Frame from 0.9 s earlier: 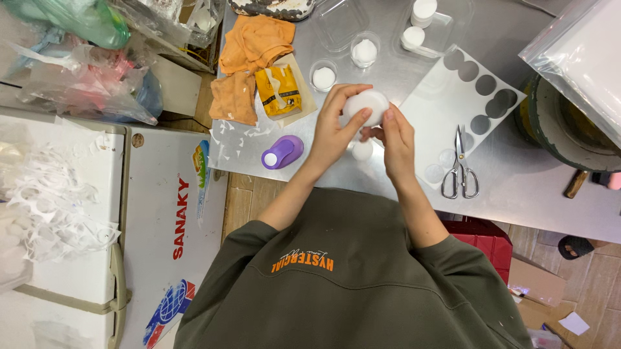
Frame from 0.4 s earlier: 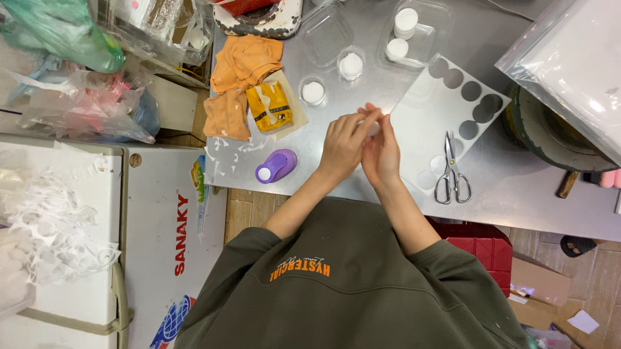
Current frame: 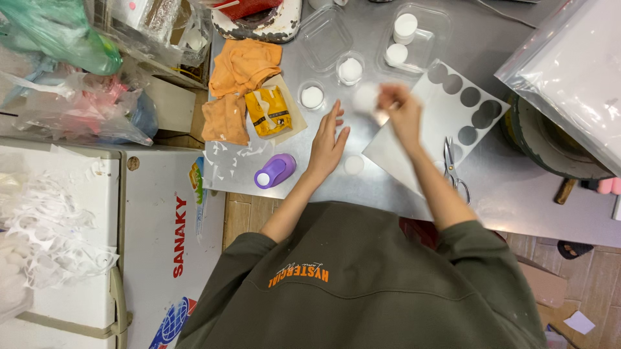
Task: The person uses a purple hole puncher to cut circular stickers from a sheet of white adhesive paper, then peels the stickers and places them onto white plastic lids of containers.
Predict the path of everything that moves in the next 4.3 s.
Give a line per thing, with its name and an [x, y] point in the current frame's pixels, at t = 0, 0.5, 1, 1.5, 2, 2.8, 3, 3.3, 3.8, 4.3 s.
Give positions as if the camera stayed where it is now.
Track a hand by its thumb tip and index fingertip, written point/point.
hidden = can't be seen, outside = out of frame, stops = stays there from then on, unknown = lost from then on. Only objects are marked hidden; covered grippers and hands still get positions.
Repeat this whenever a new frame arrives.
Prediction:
stack of white paper circles: [367, 98] [419, 35] hidden hidden hidden hidden hidden hidden hidden hidden
translucent white paper circle: [354, 165] [353, 159] [354, 168] [353, 160] [375, 158] [419, 152] [415, 158] [406, 161] [407, 158] [393, 158]
translucent white paper circle: hidden hidden hidden [355, 182] [355, 182] [359, 172] [358, 170] [364, 151] [368, 152] [384, 156]
left hand: [346, 130]/[341, 106] [356, 172]/[349, 149] [353, 173]/[351, 158] [356, 165]/[349, 147] [349, 149]/[348, 147] [367, 183]/[367, 163] [354, 180]/[355, 160] [365, 153]/[369, 148] [370, 156]/[371, 157] [377, 150]/[384, 133]
right hand: [380, 96]/[380, 88] [405, 45]/[409, 43] [409, 153]/[406, 150] [369, 173]/[368, 164] [377, 161]/[377, 155] [421, 155]/[426, 147] [417, 160]/[421, 151] [409, 163]/[410, 155] [411, 158]/[411, 152] [397, 159]/[400, 146]

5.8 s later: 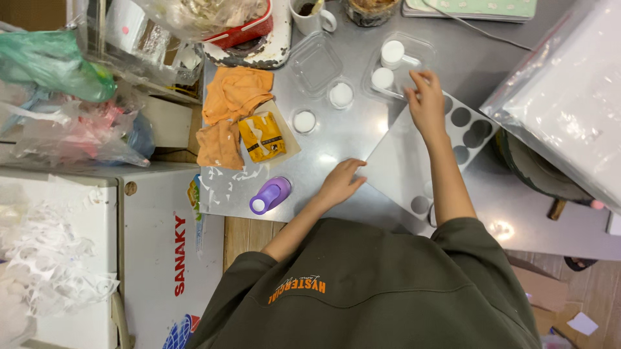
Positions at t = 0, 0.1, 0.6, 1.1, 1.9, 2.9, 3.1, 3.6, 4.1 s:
white sheet with punched holes: [417, 155] [417, 155] [427, 160] [399, 179] [393, 180] [403, 193] [386, 220] [367, 224] [339, 222]
metal scissors: hidden hidden [460, 204] [485, 210] stops
left hand: [363, 176]/[362, 163] [376, 188]/[379, 170] [376, 212]/[388, 195] [357, 217]/[357, 206] [356, 188]/[349, 179] [346, 217]/[343, 185] [314, 222]/[323, 176] [295, 215]/[305, 204] [274, 225]/[277, 200]
right hand: [406, 88]/[411, 72] [425, 118]/[429, 107] [454, 211]/[460, 203] [425, 212]/[439, 205] [393, 206]/[405, 200] [447, 242]/[441, 227] [454, 250]/[437, 237] [413, 257]/[403, 242] [344, 244]/[347, 231]

